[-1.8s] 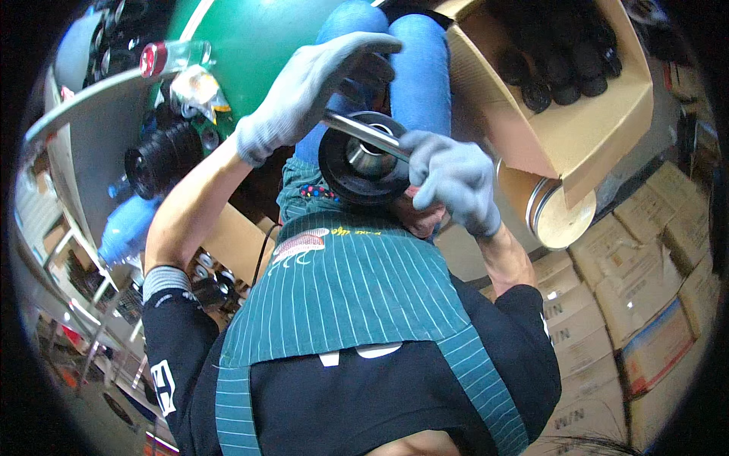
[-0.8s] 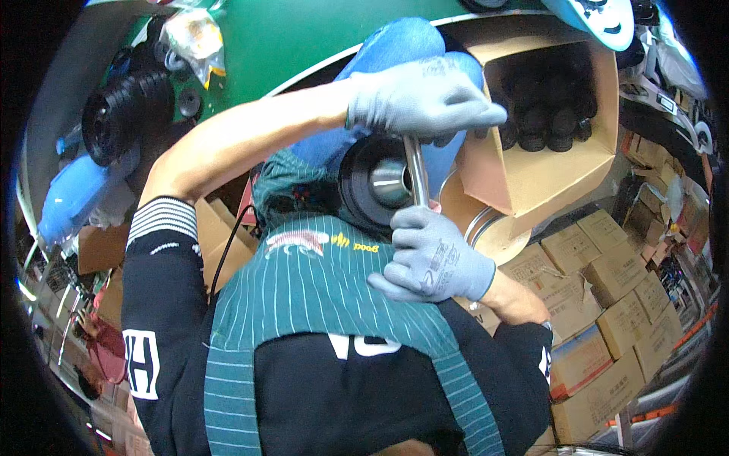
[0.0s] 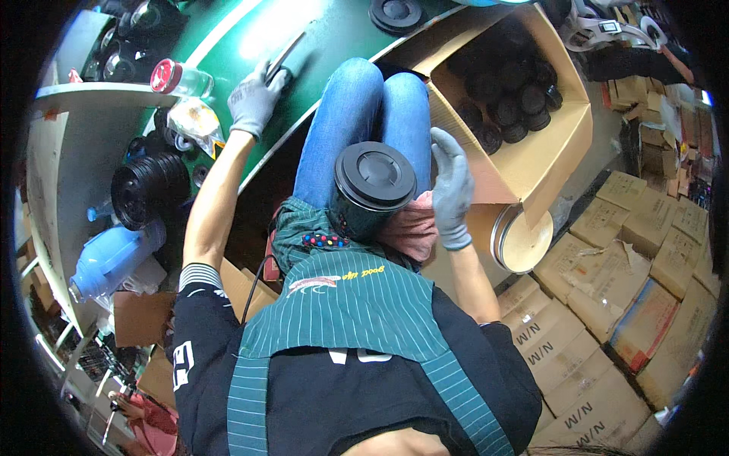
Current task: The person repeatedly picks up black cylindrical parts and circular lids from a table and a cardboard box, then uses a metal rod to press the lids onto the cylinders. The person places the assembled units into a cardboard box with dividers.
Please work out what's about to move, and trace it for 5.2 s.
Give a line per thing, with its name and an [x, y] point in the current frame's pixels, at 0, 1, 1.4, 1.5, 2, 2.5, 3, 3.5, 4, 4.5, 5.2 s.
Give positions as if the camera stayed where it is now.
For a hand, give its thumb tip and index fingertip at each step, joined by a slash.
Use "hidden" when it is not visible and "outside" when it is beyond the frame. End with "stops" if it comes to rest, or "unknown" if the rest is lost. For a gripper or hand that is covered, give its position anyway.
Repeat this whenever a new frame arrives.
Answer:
metal T-handle wrench: [280, 62] [276, 81] stops
black thermos jug shell: [359, 214] [366, 204] [358, 197] [360, 201] [377, 187] [305, 194] [238, 259] [288, 257] [161, 357] [146, 335] [169, 333]
black round base lid: [375, 174] [367, 154] [328, 68] [323, 49] [335, 54] stops
silver glass thermos liner: hidden hidden [363, 179] [369, 180] [377, 174] [304, 210] [238, 245] [309, 166] [314, 184] [306, 209] [261, 235]
black thermos jug shell: hidden hidden hidden hidden hidden [182, 367] [182, 367] [182, 367] [182, 367] [182, 367] [197, 360]
left hand: [288, 73]/[269, 60] [371, 161]/[370, 139] [295, 52]/[322, 41] [289, 34]/[318, 29] [335, 114]/[341, 72] [312, 266]/[227, 232] [263, 287]/[207, 292] [317, 337]/[254, 343] [191, 400]/[172, 400] [166, 315]/[141, 317] [214, 349]/[196, 362]
right hand: [449, 157]/[442, 133] [392, 152]/[377, 136] [363, 205]/[370, 155] [365, 228]/[363, 179] [390, 234]/[376, 205] [383, 194]/[381, 141] [289, 269]/[255, 270] [337, 174]/[308, 168] [336, 152]/[302, 173] [330, 170]/[295, 187] [272, 192]/[254, 208]

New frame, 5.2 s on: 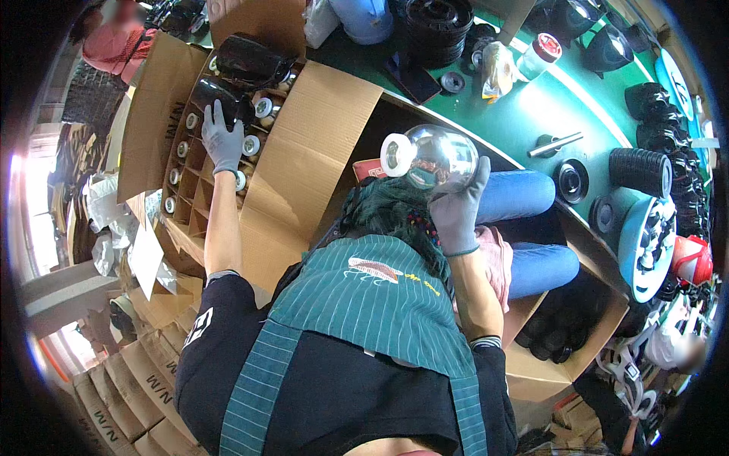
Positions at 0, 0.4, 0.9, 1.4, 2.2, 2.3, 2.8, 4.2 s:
silver glass thermos liner: [433, 157] [422, 149] [342, 143] [200, 179] hidden hidden hidden hidden
black thermos jug shell: [608, 50] [608, 50] [608, 50] [608, 50] [608, 50] [608, 50] [611, 55] [495, 156]
left hand: [241, 119]/[219, 99] [334, 149]/[321, 110] [301, 175]/[296, 142] [190, 188]/[190, 189] [475, 130]/[484, 118] [547, 110]/[553, 98] [601, 57]/[611, 54] [473, 135]/[486, 129]
right hand: [486, 164]/[458, 147] [478, 153]/[447, 136] [399, 125]/[372, 118] [431, 164]/[397, 153] [508, 220]/[484, 192] [518, 239]/[500, 209] [556, 274]/[552, 249] [580, 200]/[579, 199]

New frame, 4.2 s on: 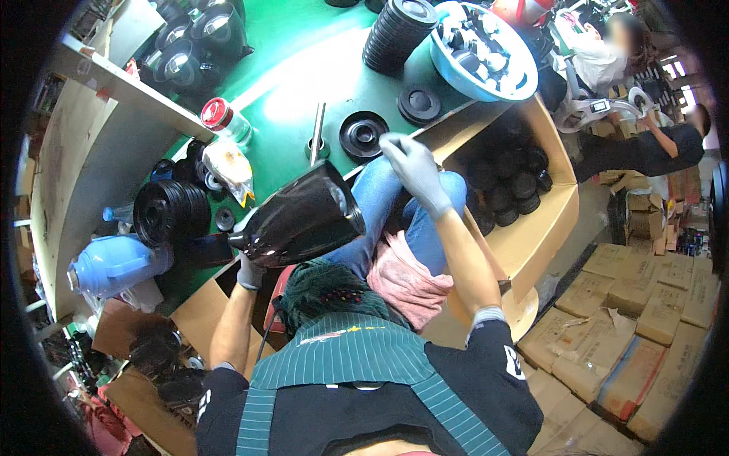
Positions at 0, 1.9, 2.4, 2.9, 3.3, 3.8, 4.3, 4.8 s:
metal T-handle wrench: [318, 139] [318, 139] [318, 139] [318, 139] [318, 139] [318, 139] [330, 129] [423, 236]
black round base lid: [363, 135] [420, 245] [427, 246] [432, 261] [433, 250] [472, 224] [400, 234] [414, 263]
black thermos jug shell: [302, 217] [367, 257] [376, 266] [384, 280] [391, 278] [442, 276] stops
left hand: [273, 232]/[275, 212] [321, 239]/[337, 221] [318, 238]/[328, 212] [324, 247]/[337, 220] [328, 238]/[335, 207] [373, 257]/[380, 227] [329, 144]/[325, 125] [411, 272]/[430, 219]
right hand: [382, 149]/[384, 144] [421, 214]/[384, 219] [431, 229]/[407, 207] [436, 224]/[412, 208] [440, 236]/[427, 208] [473, 224]/[455, 201] [463, 201]/[441, 177] [448, 194]/[426, 182]

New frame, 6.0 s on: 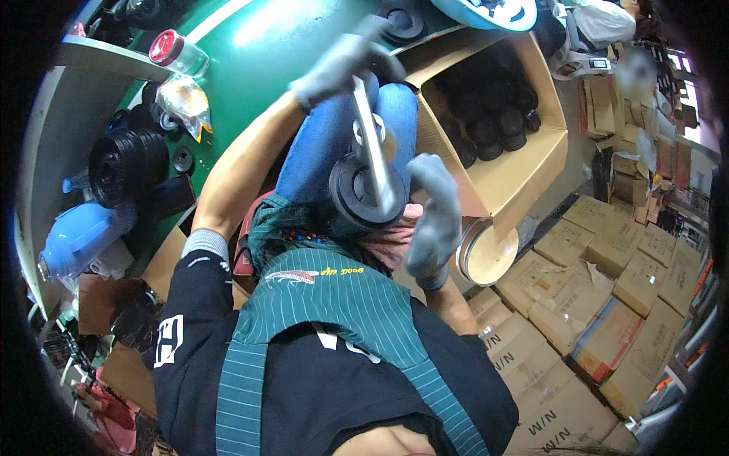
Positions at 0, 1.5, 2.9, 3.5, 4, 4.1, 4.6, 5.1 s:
metal T-handle wrench: [371, 139] [248, 57] stops
black thermos jug shell: [347, 222] outside outside stops
black thermos jug shell: outside outside [291, 82] [253, 113] [267, 109] [269, 114] [307, 124] [326, 155]
black round base lid: hidden outside outside outside [316, 32] [326, 59] [396, 109] [409, 138]
left hand: [381, 43]/[391, 72] outside [180, 93]/[166, 47] [229, 117]/[246, 97] [247, 118]/[265, 100] [253, 120]/[271, 102] [263, 130]/[268, 105] [261, 137]/[270, 101]
right hand: [413, 238]/[417, 169] [327, 57]/[321, 35] [330, 116]/[344, 80] outside [311, 67]/[312, 3] [318, 108]/[320, 27] [381, 126]/[383, 77] [430, 119]/[390, 80]

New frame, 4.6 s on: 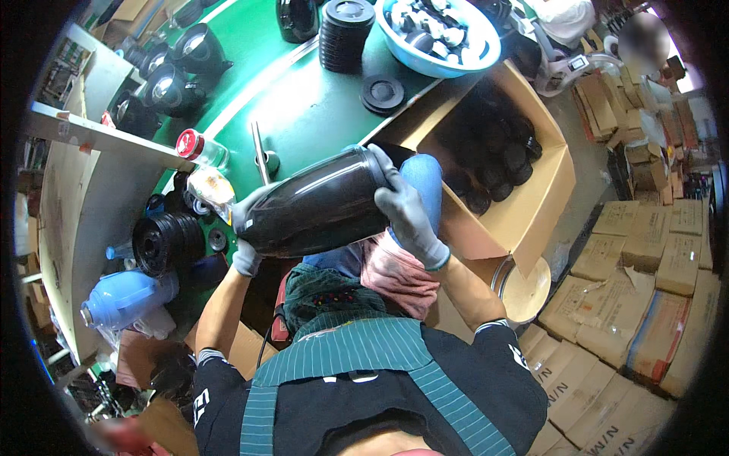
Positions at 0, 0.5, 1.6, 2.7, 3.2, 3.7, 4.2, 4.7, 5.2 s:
metal T-handle wrench: [262, 156] [262, 156] [262, 156] [382, 176] [384, 218] [379, 225] [368, 227] [381, 253] [390, 211]
black thermos jug shell: [313, 205] [326, 228] [321, 221] [367, 283] stops
black round base lid: [378, 180] [396, 201] [384, 208] [386, 224] [367, 238] [370, 243] [366, 249] [374, 248] [396, 248]
left hand: [281, 213]/[282, 191] [277, 220]/[279, 191] [277, 221]/[283, 201] [353, 189]/[366, 160] [464, 284]/[462, 223] [359, 175]/[358, 155] [370, 178]/[381, 159] [432, 173]/[442, 161] [392, 221]/[368, 222]
right hand: [367, 198]/[366, 154] [406, 182]/[373, 155] [391, 255]/[405, 171] [464, 179]/[434, 156] [359, 158]/[327, 156] [432, 215]/[409, 206] [385, 303]/[376, 292] [402, 197]/[349, 208] [393, 154]/[361, 146]

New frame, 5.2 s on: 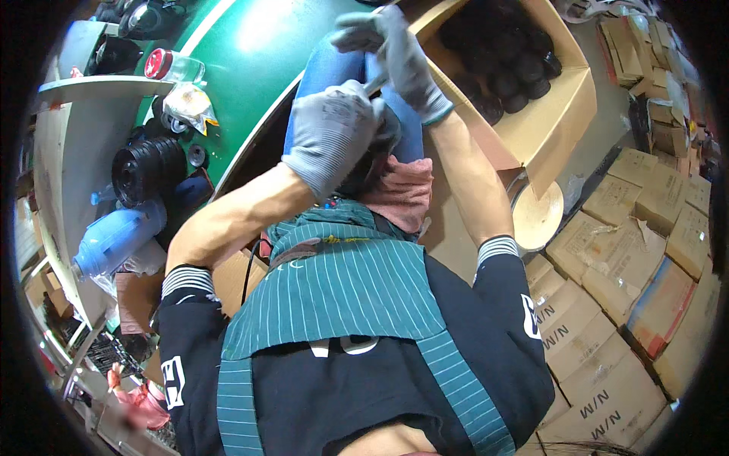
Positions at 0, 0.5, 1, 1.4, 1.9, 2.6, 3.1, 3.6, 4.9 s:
metal T-handle wrench: [374, 87] [350, 110] [340, 53] [237, 55] [373, 98] [360, 112] [361, 124] [329, 55] [247, 57]
black thermos jug shell: [362, 180] [362, 180] [362, 180] [349, 164] [356, 180] [356, 180] [356, 180] [347, 169] outside
black round base lid: [382, 131] [344, 143] [354, 120] [363, 120] [368, 133] [361, 142] [355, 151] [359, 129] hidden
left hand: [380, 104]/[352, 106] [341, 87]/[341, 83] [294, 52]/[304, 56] [240, 68]/[237, 68] [350, 110]/[350, 83] [340, 114]/[347, 101] [330, 103]/[348, 103] [298, 74]/[305, 65] outside
right hand: [378, 24]/[342, 23] [371, 92]/[389, 120] [361, 143]/[394, 85] [359, 160]/[391, 98] [416, 58]/[397, 49] [391, 72]/[372, 58] [428, 102]/[411, 93] [376, 161]/[390, 108] [350, 14]/[327, 18]

